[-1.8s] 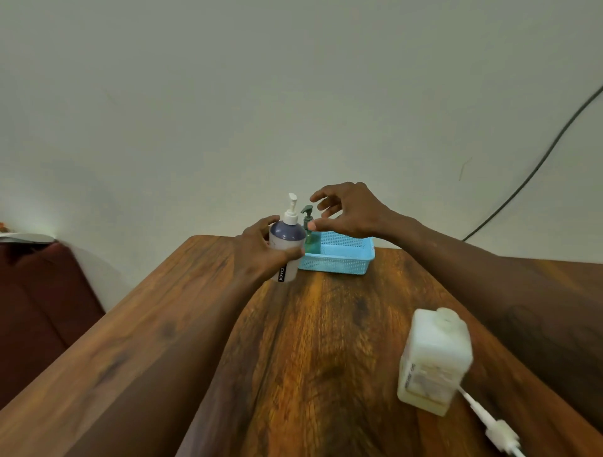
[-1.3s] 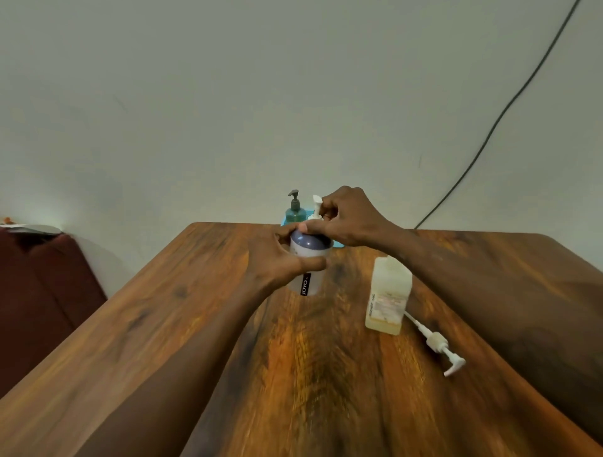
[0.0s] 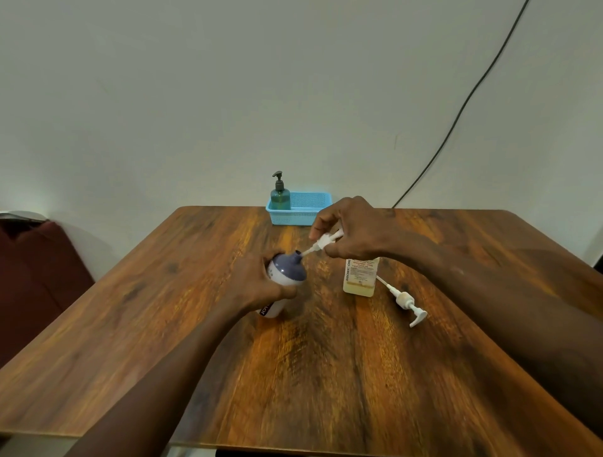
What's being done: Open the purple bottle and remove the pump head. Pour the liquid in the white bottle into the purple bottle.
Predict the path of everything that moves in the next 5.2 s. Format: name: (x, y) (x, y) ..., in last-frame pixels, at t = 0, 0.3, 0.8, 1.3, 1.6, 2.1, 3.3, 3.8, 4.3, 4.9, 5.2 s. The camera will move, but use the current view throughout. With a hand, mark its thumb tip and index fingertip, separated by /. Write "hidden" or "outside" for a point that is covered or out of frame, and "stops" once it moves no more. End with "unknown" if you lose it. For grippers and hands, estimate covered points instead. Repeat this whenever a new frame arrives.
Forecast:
purple bottle: (282, 282) (257, 274) (274, 277) (289, 274) (307, 263) (317, 257) (324, 255) stops
small white pump head: (324, 241) (328, 237) (324, 294) (329, 303) stops
white rectangular bottle: (361, 269) (361, 269) (361, 269) (361, 269) (361, 269) (364, 257) (376, 208) (378, 206) (378, 204) stops
left hand: (296, 291)/(289, 258) (274, 271)/(255, 247) (291, 276)/(264, 247) (309, 276)/(281, 241) (326, 266)/(301, 230) (337, 259)/(313, 227) (347, 258)/(323, 222) (348, 259)/(322, 223) (346, 260)/(321, 223) (346, 261)/(322, 229) (345, 263)/(323, 230)
right hand: (327, 252)/(313, 240) (322, 250)/(316, 236) (320, 302)/(322, 293) (329, 265)/(334, 254) (345, 248)/(365, 209) (347, 258)/(364, 223) (364, 230)/(354, 193) (367, 230)/(354, 194) stops

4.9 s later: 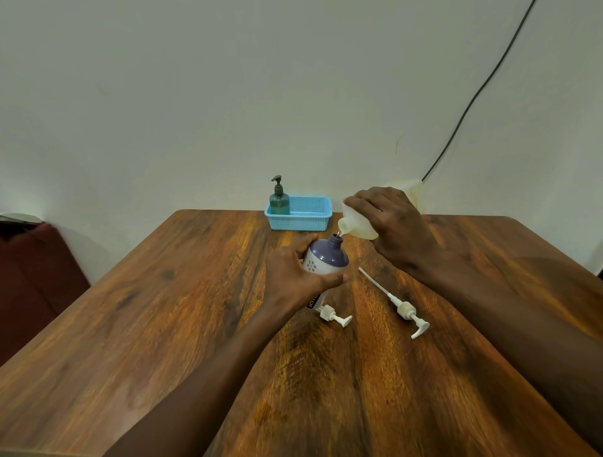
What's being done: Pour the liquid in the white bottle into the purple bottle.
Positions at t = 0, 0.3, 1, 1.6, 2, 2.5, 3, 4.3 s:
right hand: (371, 236)/(355, 200) (372, 236)/(354, 199) (373, 235)/(355, 202) (374, 233)/(353, 203) (374, 233)/(353, 204) (374, 227)/(350, 204) (371, 226)/(346, 206) (371, 229)/(343, 207)

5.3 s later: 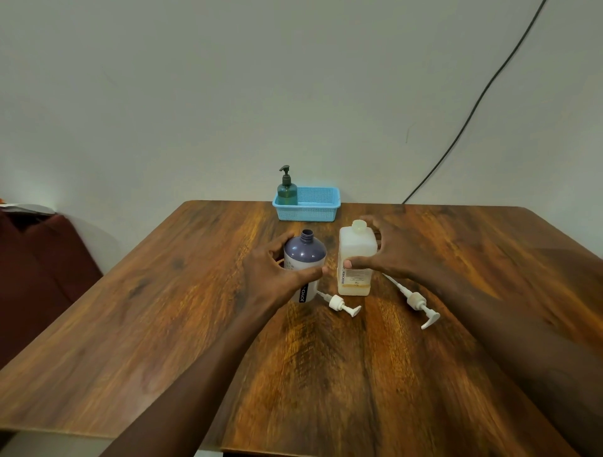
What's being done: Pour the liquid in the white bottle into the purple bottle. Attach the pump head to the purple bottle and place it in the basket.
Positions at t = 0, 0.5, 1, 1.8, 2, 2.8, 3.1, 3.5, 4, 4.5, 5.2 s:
purple bottle: (304, 267) (299, 279) (289, 283) (290, 276) (293, 277) (321, 272) (325, 265) (326, 258) (321, 241) (318, 234) (316, 205)
small white pump head: (336, 302) (336, 302) (333, 301) (363, 220) (373, 217) (330, 231) (336, 214) (340, 203) (328, 191) (324, 187) (317, 161)
left hand: (325, 268)/(300, 231) (320, 282)/(291, 243) (308, 285)/(281, 245) (309, 278)/(279, 240) (311, 280)/(283, 241) (348, 273)/(321, 231) (349, 263)/(322, 222) (352, 251)/(326, 215) (346, 233)/(321, 206) (343, 224)/(314, 197) (336, 197)/(311, 174)
right hand: (347, 262)/(362, 218) (323, 281)/(326, 253) (331, 309)/(331, 290) (360, 218)/(357, 215) (367, 217)/(365, 214) (324, 243)/(317, 221) (306, 217)/(335, 215) (308, 205)/(332, 177) (313, 202)/(325, 168) (309, 184)/(324, 168) (300, 149)/(318, 149)

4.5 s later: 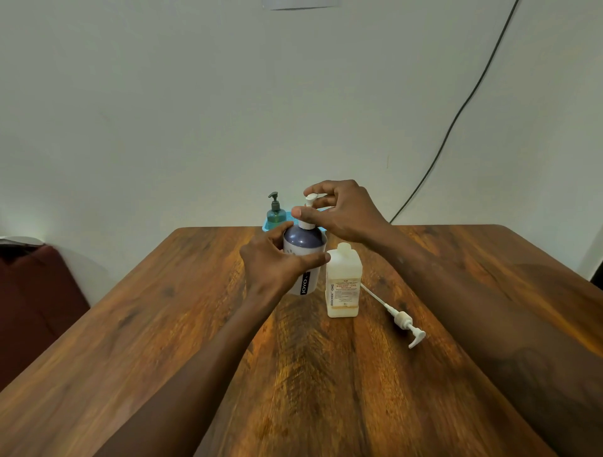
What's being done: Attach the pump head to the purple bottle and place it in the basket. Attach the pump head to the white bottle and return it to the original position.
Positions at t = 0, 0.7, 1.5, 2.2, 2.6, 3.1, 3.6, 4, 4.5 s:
purple bottle: (304, 258) (301, 231) (302, 192) (310, 218) stops
small white pump head: (308, 215) (301, 191) (301, 163) (309, 196) stops
white rectangular bottle: (343, 282) (343, 282) (343, 282) (343, 282) (343, 282) (343, 282) (342, 282) (341, 282) (328, 286)
large white pump head with long tube: (403, 320) (403, 320) (403, 320) (403, 320) (403, 320) (403, 320) (404, 320) (381, 293) (382, 170)
left hand: (327, 248)/(300, 224) (320, 223)/(296, 202) (316, 189)/(300, 176) (322, 220)/(306, 205) (317, 216)/(296, 202) (328, 238)/(322, 232) (351, 287)/(331, 255) (351, 282)/(329, 248) (339, 281)/(318, 247)
right hand: (294, 213)/(308, 197) (284, 180)/(302, 179) (294, 167)/(303, 174) (305, 199)/(311, 204) (316, 208)/(322, 204) (363, 258)/(355, 255) (413, 323)/(391, 330) (379, 293)/(369, 282) (380, 169)/(380, 159)

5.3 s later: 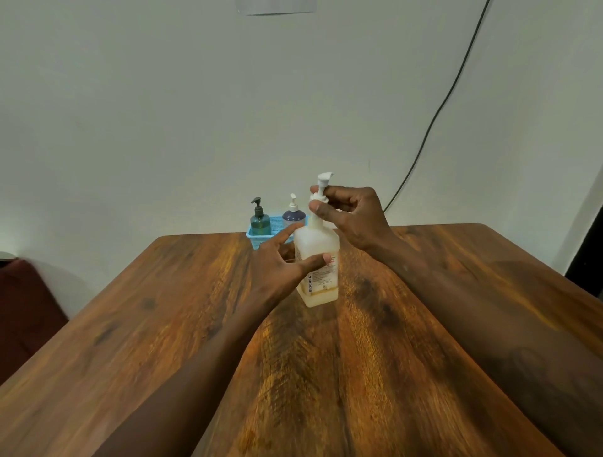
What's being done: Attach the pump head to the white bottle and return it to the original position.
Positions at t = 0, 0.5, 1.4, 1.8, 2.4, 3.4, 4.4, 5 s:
white rectangular bottle: (317, 264) (319, 266) (326, 267) (328, 264) (328, 272) (325, 262) (328, 258) (342, 248)
large white pump head with long tube: (319, 200) (323, 217) (329, 216) (333, 212) (331, 217) (326, 213) (328, 208) (342, 202)
left hand: (326, 255)/(296, 219) (333, 255)/(313, 223) (339, 254)/(320, 224) (340, 253)/(320, 217) (332, 252)/(320, 225) (335, 252)/(312, 217) (340, 248)/(319, 218) (354, 239)/(333, 211)
right hand: (314, 204)/(315, 191) (319, 227)/(319, 212) (332, 224)/(329, 208) (320, 213)/(339, 211) (333, 216)/(327, 212) (313, 219)/(325, 200) (320, 192)/(326, 185) (336, 188)/(337, 183)

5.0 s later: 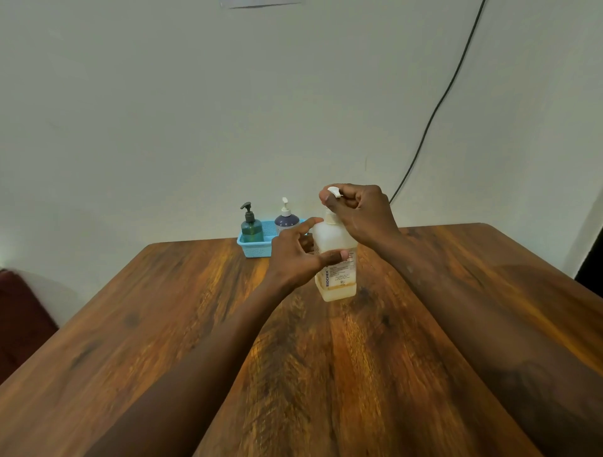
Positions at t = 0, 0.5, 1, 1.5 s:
white rectangular bottle: (334, 259) (362, 222) (393, 203) (397, 205)
large white pump head with long tube: (333, 209) (366, 187) (395, 181) (399, 187)
left hand: (346, 251)/(323, 219) (372, 214)/(357, 194) (394, 205)/(381, 189) (395, 209)/(384, 195)
right hand: (325, 195)/(326, 189) (359, 191)/(364, 187) (388, 184)/(393, 182) (392, 189)/(398, 188)

